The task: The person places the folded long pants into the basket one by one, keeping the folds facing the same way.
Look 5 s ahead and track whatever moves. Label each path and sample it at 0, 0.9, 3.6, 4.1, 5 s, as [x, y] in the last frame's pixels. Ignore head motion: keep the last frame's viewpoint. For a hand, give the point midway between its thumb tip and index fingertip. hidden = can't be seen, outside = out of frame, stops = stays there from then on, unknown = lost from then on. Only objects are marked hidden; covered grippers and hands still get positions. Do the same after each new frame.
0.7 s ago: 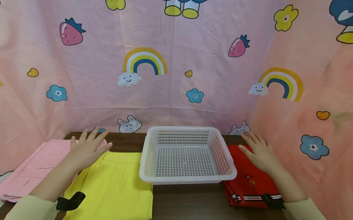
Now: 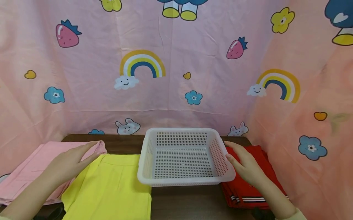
left hand: [94, 147] [76, 163] unknown
right hand: [219, 149] [198, 171] [150, 198] [149, 198] [137, 207]

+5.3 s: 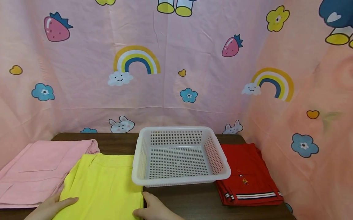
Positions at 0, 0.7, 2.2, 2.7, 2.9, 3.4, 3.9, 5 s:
folded yellow pants: [103, 190] [99, 188] [75, 183] [81, 172] [87, 170] [106, 161] [124, 155] [158, 145]
right hand: [128, 207] [128, 201] [112, 199] [119, 187] [125, 182] [142, 168] [158, 160] [190, 149]

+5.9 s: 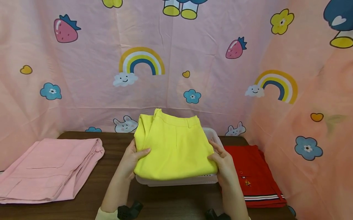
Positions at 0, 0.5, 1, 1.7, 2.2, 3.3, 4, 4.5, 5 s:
folded yellow pants: [174, 145] [175, 149] [177, 158] [176, 152] [176, 147] [173, 151] [173, 158] [176, 158] [178, 151]
left hand: [142, 142] [143, 144] [144, 146] [131, 140] [132, 139] [143, 146] [144, 147] [139, 143] [138, 145]
right hand: [203, 147] [201, 147] [197, 154] [198, 148] [196, 147] [208, 140] [205, 147] [199, 155] [202, 148]

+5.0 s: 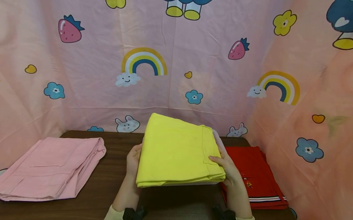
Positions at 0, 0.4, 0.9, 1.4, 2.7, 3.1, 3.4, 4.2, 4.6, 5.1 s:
folded yellow pants: [179, 152] [179, 151] [181, 144] [182, 146] [184, 152] [183, 151] [183, 152] [182, 154] [182, 157] [182, 157]
left hand: [140, 145] [146, 143] [148, 136] [152, 140] [155, 146] [155, 146] [154, 147] [153, 153] [155, 155] [164, 161]
right hand: [203, 148] [206, 147] [207, 143] [207, 144] [205, 152] [204, 153] [204, 155] [202, 157] [197, 160] [195, 162]

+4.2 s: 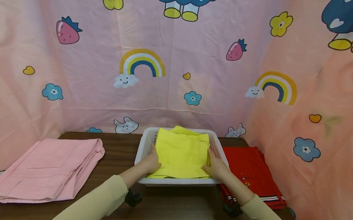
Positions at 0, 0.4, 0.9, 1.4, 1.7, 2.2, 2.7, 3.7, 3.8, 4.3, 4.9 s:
left hand: [152, 153] [153, 156] [162, 162] [160, 169] [158, 171] [158, 171] [160, 172] [161, 171] [161, 171] [161, 170] [162, 158]
right hand: [200, 157] [196, 160] [194, 162] [192, 167] unknown

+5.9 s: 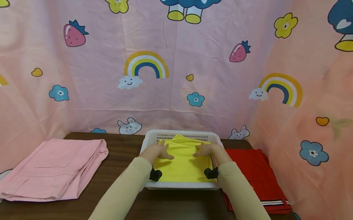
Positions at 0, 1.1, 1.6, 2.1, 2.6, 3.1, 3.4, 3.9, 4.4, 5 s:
left hand: [165, 151] [164, 156] [166, 157] [168, 170] [166, 182] [166, 186] [165, 187] [165, 187] [164, 185] [164, 176]

